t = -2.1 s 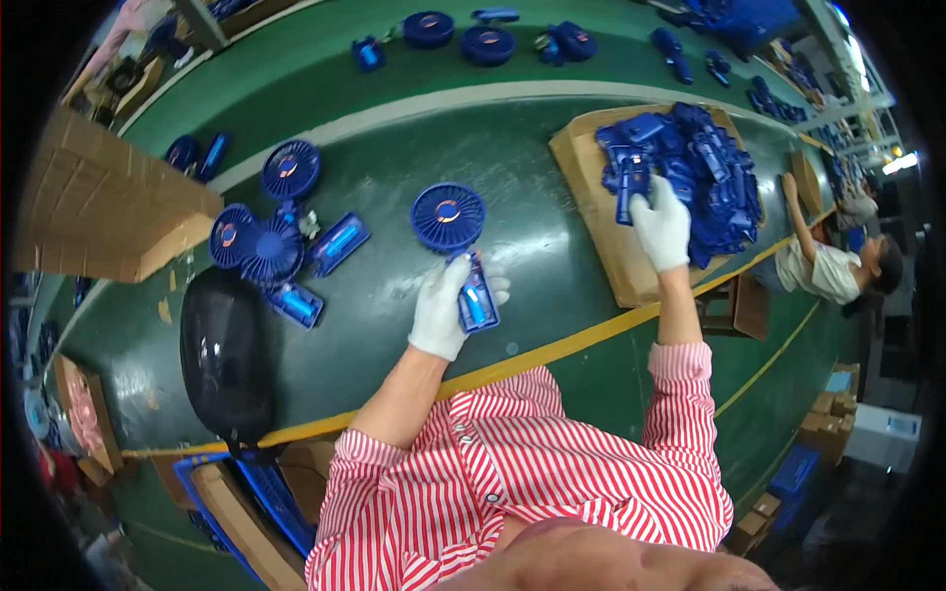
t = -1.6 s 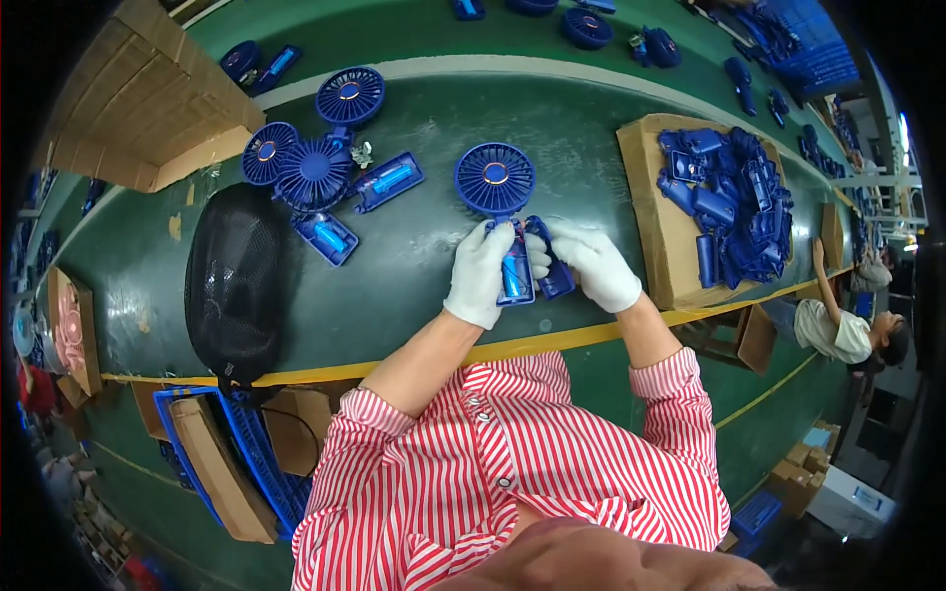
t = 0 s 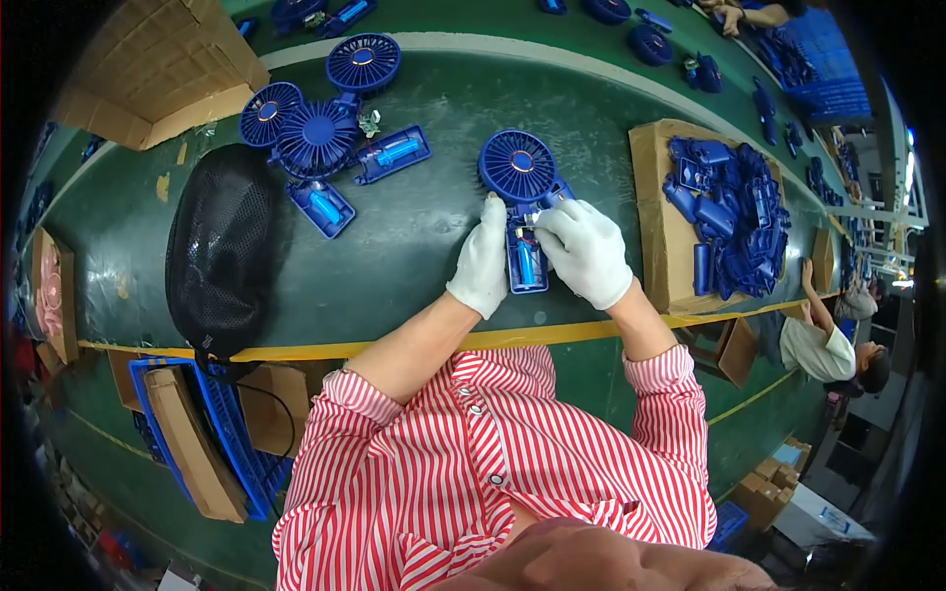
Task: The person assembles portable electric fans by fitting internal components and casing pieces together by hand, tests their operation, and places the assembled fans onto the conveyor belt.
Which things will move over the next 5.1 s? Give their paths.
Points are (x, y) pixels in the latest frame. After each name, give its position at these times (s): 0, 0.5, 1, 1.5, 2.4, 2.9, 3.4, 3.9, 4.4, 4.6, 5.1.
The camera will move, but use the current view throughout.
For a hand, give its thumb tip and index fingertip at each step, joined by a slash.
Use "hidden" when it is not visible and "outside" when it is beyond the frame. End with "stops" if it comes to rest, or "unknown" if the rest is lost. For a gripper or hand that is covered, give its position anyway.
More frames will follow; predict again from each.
blue handheld fan: (520, 195) (521, 195) (520, 193) (527, 202) (535, 207) (531, 202) (507, 195) (493, 189) (497, 195) (493, 193) (489, 187)
blue plastic handle cover: (560, 198) (562, 199) (561, 196) (572, 205) (576, 215) (577, 210) (571, 224) (582, 216) (534, 236) (524, 236) (541, 221)
left hand: (493, 196)/(536, 201) (496, 200)/(533, 208) (515, 205)/(534, 218) (519, 208)/(537, 232) (531, 213)/(543, 234) (525, 211)/(538, 231) (509, 208)/(525, 215) (502, 205)/(515, 204) (505, 214)/(519, 211) (499, 209)/(512, 204) (494, 196)/(515, 193)
right hand: (543, 229)/(546, 227) (542, 231)/(542, 230) (549, 223)/(544, 214) (540, 235)/(540, 230) (545, 235)/(541, 235) (541, 235)/(537, 228) (573, 215)/(577, 201) (580, 229)/(598, 186) (541, 260)/(554, 208) (526, 265)/(541, 207) (531, 251)/(557, 192)

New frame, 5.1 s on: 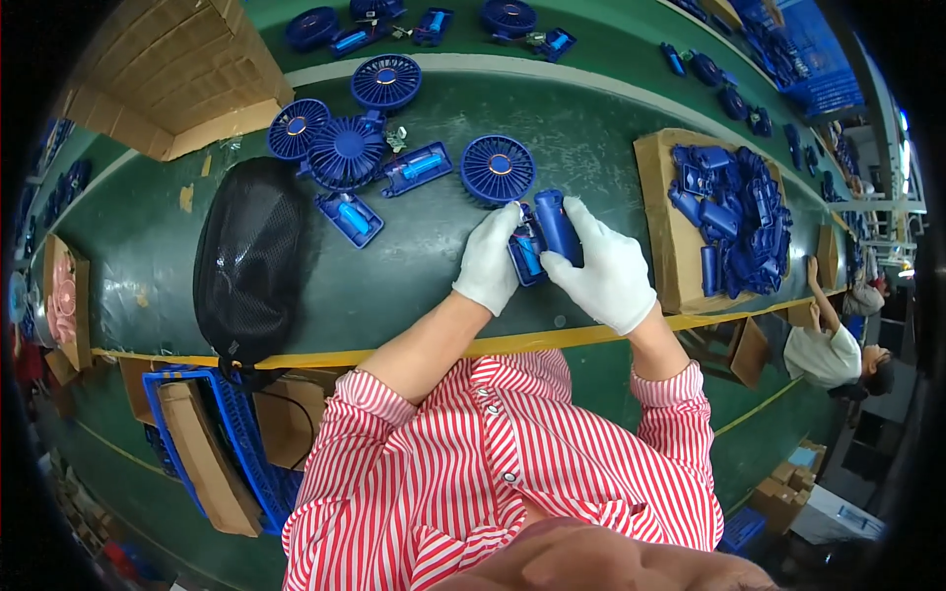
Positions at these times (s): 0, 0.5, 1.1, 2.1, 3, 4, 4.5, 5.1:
blue handheld fan: (507, 198) (503, 197) (509, 196) (537, 214) (573, 192) (708, 59) (745, 94) (745, 94)
blue plastic handle cover: (557, 228) (522, 238) (522, 234) (613, 259) (609, 241) (721, 136) (748, 110) (748, 110)
blue handheld fan: (525, 28) (525, 28) (525, 28) (525, 28) (525, 28) (525, 28) (723, 37) (632, 178)
left hand: (511, 207)/(531, 203) (488, 194)/(529, 198) (492, 195)/(540, 205) (521, 252)/(526, 224) (522, 210)/(552, 214) (519, 239)/(538, 233) (521, 237)/(539, 230) (505, 217)/(528, 205)
right hand: (550, 255)/(570, 200) (528, 262)/(545, 206) (526, 260)/(542, 214) (530, 285)/(536, 269) (555, 265)/(534, 257) (672, 59)/(681, 56) (628, 44)/(657, 30) (676, 154)/(600, 113)

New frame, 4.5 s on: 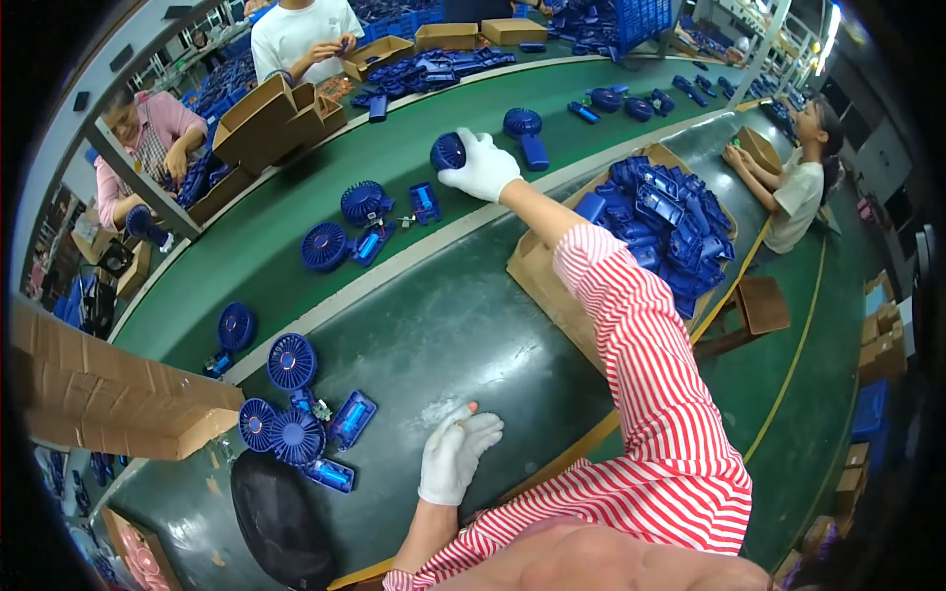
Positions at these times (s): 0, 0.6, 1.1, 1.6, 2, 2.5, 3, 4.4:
blue handheld fan: (457, 157) (455, 353) (500, 362) (484, 392) (493, 382) (458, 382) (453, 393) (461, 387)
left hand: (456, 426)/(472, 405) (429, 426)/(448, 395) (469, 444)/(507, 421) (475, 428)/(485, 412) (486, 433)/(494, 416) (452, 416)/(471, 409) stops
right hand: (445, 177)/(463, 134) (493, 324)/(419, 330) (531, 327)/(466, 316) (488, 406)/(479, 354) (487, 382)/(482, 345) (506, 396)/(490, 377) (492, 440)/(471, 429) (484, 425)/(467, 414)

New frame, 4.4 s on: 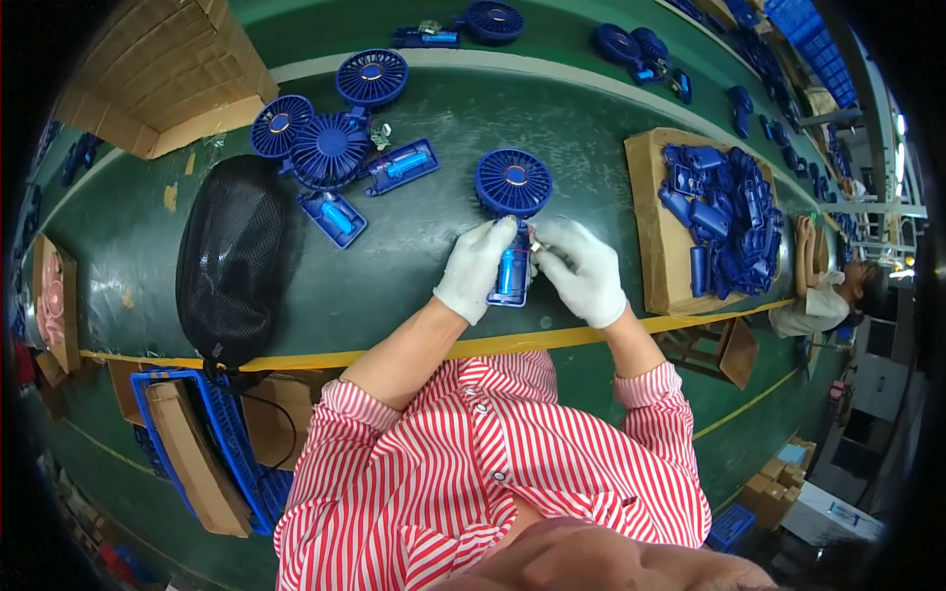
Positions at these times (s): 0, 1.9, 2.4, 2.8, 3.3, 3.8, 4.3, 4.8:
blue handheld fan: (513, 213) (513, 209) (513, 210) (512, 211) (493, 208) (496, 205) (485, 200) (484, 203)
blue plastic handle cover: (686, 180) (686, 180) (686, 180) (686, 180) (687, 188) (696, 184) (529, 241) (553, 221)
left hand: (512, 220)/(531, 232) (494, 209)/(523, 235) (477, 210)/(512, 229) (494, 211)/(516, 224) (494, 219)/(505, 224) (497, 219)/(508, 223) (486, 215)/(502, 214) (494, 216)/(504, 216)
right hand: (541, 254)/(535, 232) (532, 243)/(525, 220) (519, 258)/(511, 241) (520, 249)/(514, 224) (681, 192)/(680, 180) (685, 180)/(689, 173) (536, 256)/(535, 217) (550, 254)/(563, 205)

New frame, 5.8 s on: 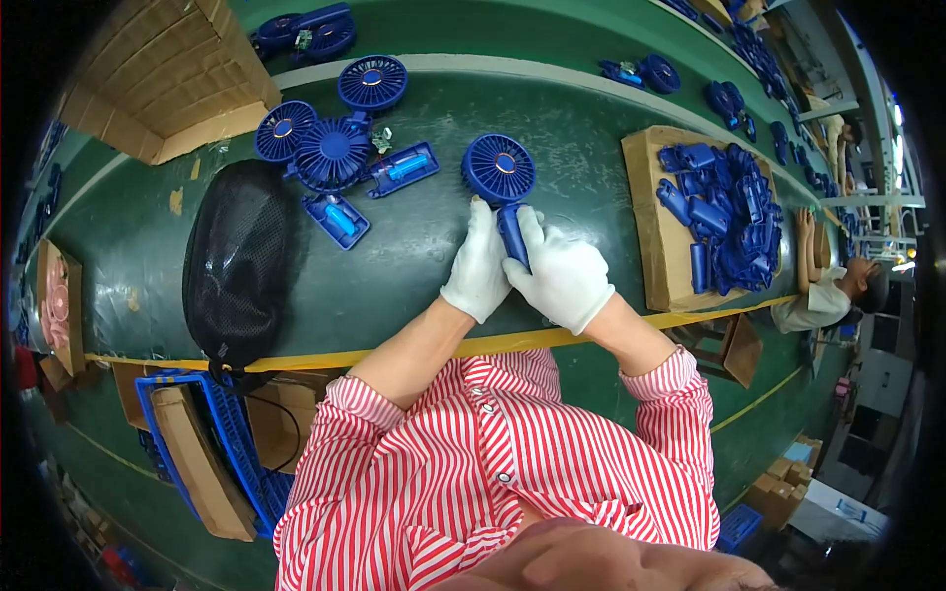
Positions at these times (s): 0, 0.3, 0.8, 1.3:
blue handheld fan: (504, 195) (508, 198) (505, 215) (552, 243)
blue plastic handle cover: (514, 236) (518, 244) (539, 269) (565, 301)
left hand: (471, 199)/(531, 201) (505, 213)/(531, 210) (524, 249)/(531, 223) (567, 299)/(569, 258)
right hand: (513, 264)/(531, 209) (511, 267)/(536, 214) (526, 296)/(531, 259) (544, 315)/(541, 301)

